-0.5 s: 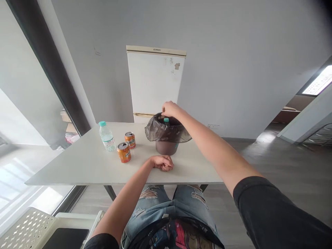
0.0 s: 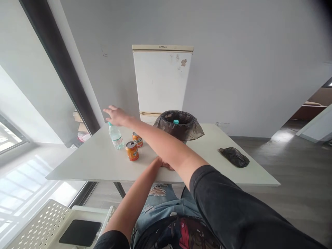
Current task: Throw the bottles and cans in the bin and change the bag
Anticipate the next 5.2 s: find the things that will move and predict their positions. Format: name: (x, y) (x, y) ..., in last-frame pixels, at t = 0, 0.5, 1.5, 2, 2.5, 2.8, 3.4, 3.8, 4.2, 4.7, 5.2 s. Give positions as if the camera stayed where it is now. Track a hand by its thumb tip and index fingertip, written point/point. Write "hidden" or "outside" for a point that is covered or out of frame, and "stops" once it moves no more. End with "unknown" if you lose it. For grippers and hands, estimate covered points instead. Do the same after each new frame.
clear water bottle with teal cap: (116, 137) (116, 120) (172, 121) stops
orange soda can: (132, 151) (132, 151) (132, 151) (132, 151) (142, 127) (176, 118) hidden hidden hidden hidden hidden
orange soda can: (137, 139) (137, 139) (137, 139) (137, 139) (137, 139) (137, 139) (137, 140) (145, 121) (178, 107) hidden hidden
translucent black bin bag: (178, 127) (178, 127) (178, 127) (178, 127) (178, 127) (178, 127) (178, 127) (178, 127) (178, 127) (181, 123) (189, 121)
right hand: (109, 120)/(105, 114) (124, 112)/(118, 106) (172, 117)/(173, 117) (134, 138)/(134, 134) (143, 126)/(143, 115) (175, 116)/(179, 107) (132, 137)/(134, 130) (144, 120)/(147, 106) (180, 106)/(186, 98) (199, 130)/(200, 120) (205, 117)/(202, 116)

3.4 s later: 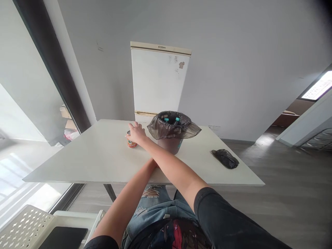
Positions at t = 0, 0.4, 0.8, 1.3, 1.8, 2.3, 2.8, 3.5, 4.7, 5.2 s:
orange soda can: (131, 140) (141, 121) (175, 108) hidden hidden hidden hidden hidden hidden hidden
translucent black bin bag: (173, 127) (173, 127) (173, 127) (178, 124) (187, 122) (204, 113) (184, 119) (187, 119) (209, 115) (203, 117)
right hand: (127, 137)/(129, 129) (141, 119)/(144, 106) (177, 107)/(183, 100) (194, 132)/(196, 122) (201, 120)/(198, 119) (220, 108)/(213, 111) (198, 126)/(200, 115) (202, 118)/(201, 116) (183, 109)/(186, 110) (173, 113)/(177, 109)

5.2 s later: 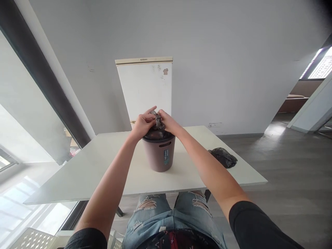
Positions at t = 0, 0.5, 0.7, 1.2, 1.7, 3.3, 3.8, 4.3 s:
translucent black bin bag: (158, 127) (154, 127) (154, 127) (152, 129) (155, 130) (157, 112) (205, 116) hidden
left hand: (159, 122)/(159, 120) (151, 115)/(152, 116) (152, 115)/(152, 116) (152, 126)/(153, 121) (153, 118)/(151, 118) (141, 145)/(145, 142) (144, 149)/(146, 153) (144, 150)/(145, 155)
right hand: (154, 121)/(158, 117) (155, 121)/(158, 127) (157, 121)/(156, 125) (158, 123)/(153, 120) (160, 120)/(166, 124) (165, 88)/(162, 92) (229, 98)/(220, 103) unknown

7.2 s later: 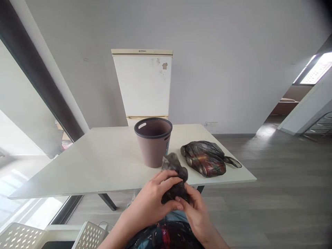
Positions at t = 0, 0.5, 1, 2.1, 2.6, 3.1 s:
spare black bin bag: (174, 177) (168, 192) (166, 201) (177, 186) (180, 192) (158, 184)
left hand: (177, 195)/(178, 182) (170, 192)/(171, 189) (152, 169)/(152, 177) (151, 170)/(155, 171) (157, 177)/(161, 176) (141, 168)/(145, 164)
right hand: (179, 195)/(178, 186) (187, 186)/(190, 185) (195, 184)/(192, 179) (197, 161)/(197, 164) (193, 170)/(190, 163) (169, 189)/(169, 186)

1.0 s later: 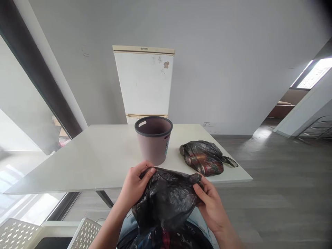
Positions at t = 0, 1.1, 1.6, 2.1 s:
spare black bin bag: (166, 199) (177, 184) (179, 190) (157, 181)
left hand: (153, 167)/(152, 175) (151, 168)/(155, 169) (156, 175)/(161, 175) (141, 167)/(145, 162)
right hand: (194, 182)/(191, 178) (197, 160)/(196, 163) (192, 169)/(189, 162) (168, 187)/(168, 185)

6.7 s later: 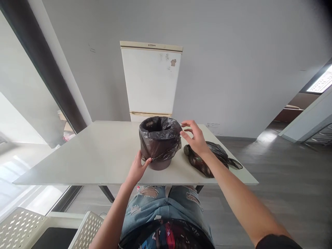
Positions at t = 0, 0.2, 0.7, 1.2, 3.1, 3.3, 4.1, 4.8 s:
mauve plastic bin: (160, 145) (160, 146) (160, 144) (158, 144) (159, 146) (159, 146) (159, 146) (165, 136)
spare black bin bag: (160, 138) (160, 139) (160, 138) (158, 140) (157, 141) (156, 141) (158, 139) (164, 132)
left hand: (150, 157)/(146, 149) (150, 160)/(144, 148) (150, 161)/(141, 146) (149, 161)/(140, 145) (133, 157)/(134, 154) (125, 158)/(126, 154) (132, 138)/(136, 138) (137, 148)/(138, 149)
right hand: (182, 130)/(183, 126) (182, 142)/(179, 141) (180, 150)/(177, 149) (180, 162)/(177, 163) unknown

